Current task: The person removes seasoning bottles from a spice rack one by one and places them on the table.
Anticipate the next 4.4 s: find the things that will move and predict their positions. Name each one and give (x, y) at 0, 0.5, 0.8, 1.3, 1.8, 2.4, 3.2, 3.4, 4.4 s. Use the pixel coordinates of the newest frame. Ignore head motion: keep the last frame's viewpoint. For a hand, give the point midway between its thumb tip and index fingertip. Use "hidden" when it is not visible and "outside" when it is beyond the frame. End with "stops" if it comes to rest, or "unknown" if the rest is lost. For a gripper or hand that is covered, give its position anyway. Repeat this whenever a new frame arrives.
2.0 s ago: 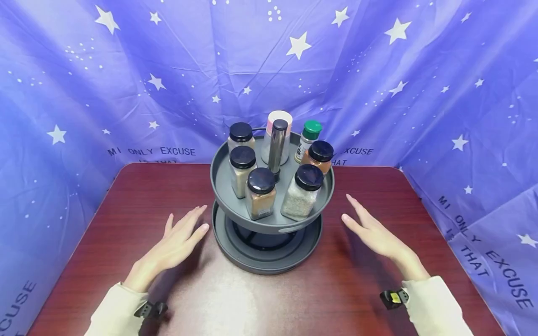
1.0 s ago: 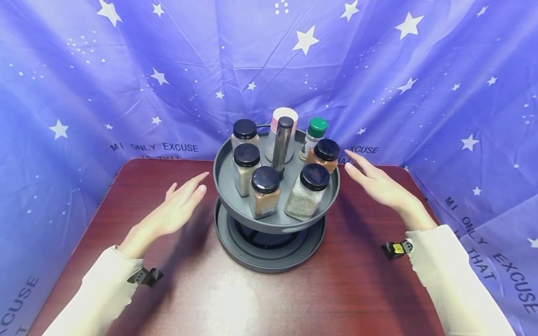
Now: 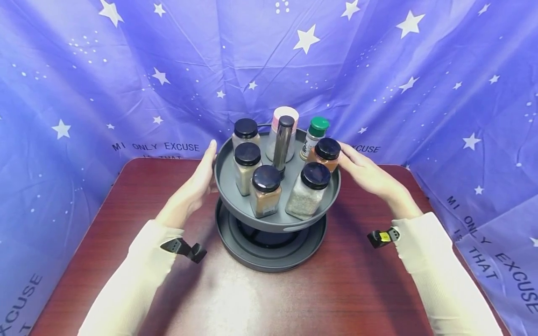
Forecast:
right hand: (340, 147) (333, 142) (333, 139) (332, 124) (320, 108) (302, 109) (280, 117) (278, 120) (292, 120)

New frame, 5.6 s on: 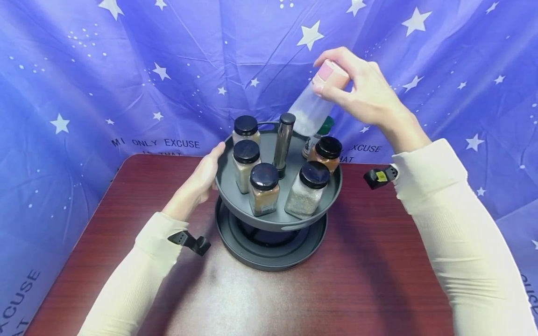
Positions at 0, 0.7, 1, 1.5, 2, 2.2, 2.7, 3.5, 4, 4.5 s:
clear bottle with pink cap: (318, 100) (346, 92) (356, 92) (369, 96) (380, 105) (381, 111) (385, 127) (385, 149) (377, 158) (370, 171)
right hand: (323, 73) (356, 67) (365, 67) (380, 75) (389, 87) (389, 95) (392, 113) (390, 140) (386, 150) (380, 162)

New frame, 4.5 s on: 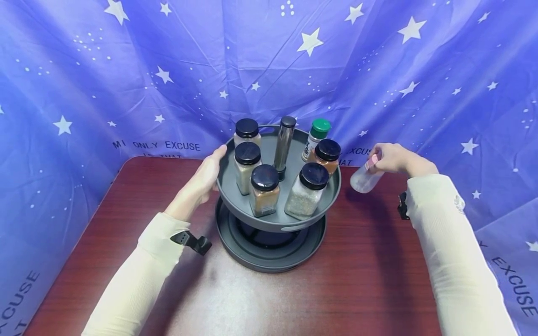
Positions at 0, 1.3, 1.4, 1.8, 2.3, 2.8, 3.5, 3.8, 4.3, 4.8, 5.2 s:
clear bottle with pink cap: (368, 174) (364, 186) (365, 187) (367, 190) stops
right hand: (377, 165) (374, 180) (374, 181) (378, 182) (378, 181) (378, 170) (377, 156) (367, 146) (361, 129) (348, 116) (336, 110)

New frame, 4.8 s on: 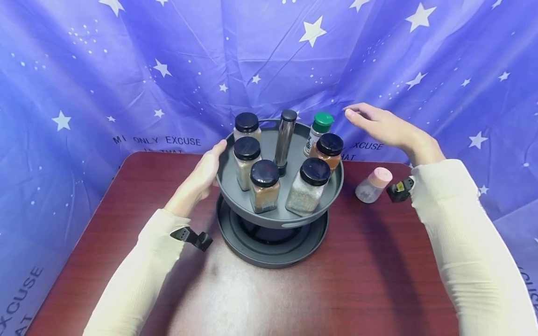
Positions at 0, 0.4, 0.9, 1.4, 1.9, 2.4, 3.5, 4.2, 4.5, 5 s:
small bottle with green cap: (319, 133) (319, 133) (319, 133) (319, 133) (318, 133) (319, 133) (333, 123) (341, 113) (346, 112) (360, 114)
right hand: (352, 109) (339, 104) (324, 108) (312, 113) (310, 121) (312, 123) (330, 113) (346, 105) (350, 103) (363, 105)

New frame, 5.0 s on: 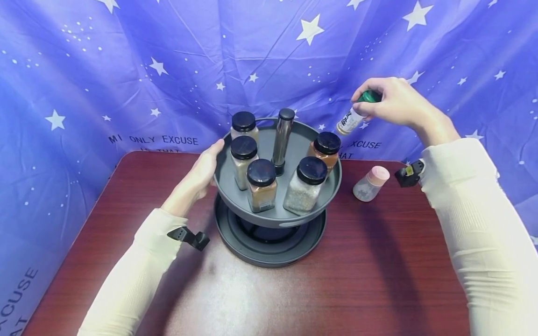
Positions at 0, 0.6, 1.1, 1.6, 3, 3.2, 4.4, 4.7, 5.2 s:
small bottle with green cap: (357, 113) (370, 119) (379, 126) (395, 130) (402, 163) (399, 168) (388, 185) stops
right hand: (361, 103) (374, 107) (383, 116) (397, 121) (410, 158) (408, 163) (399, 179) (397, 181) unknown

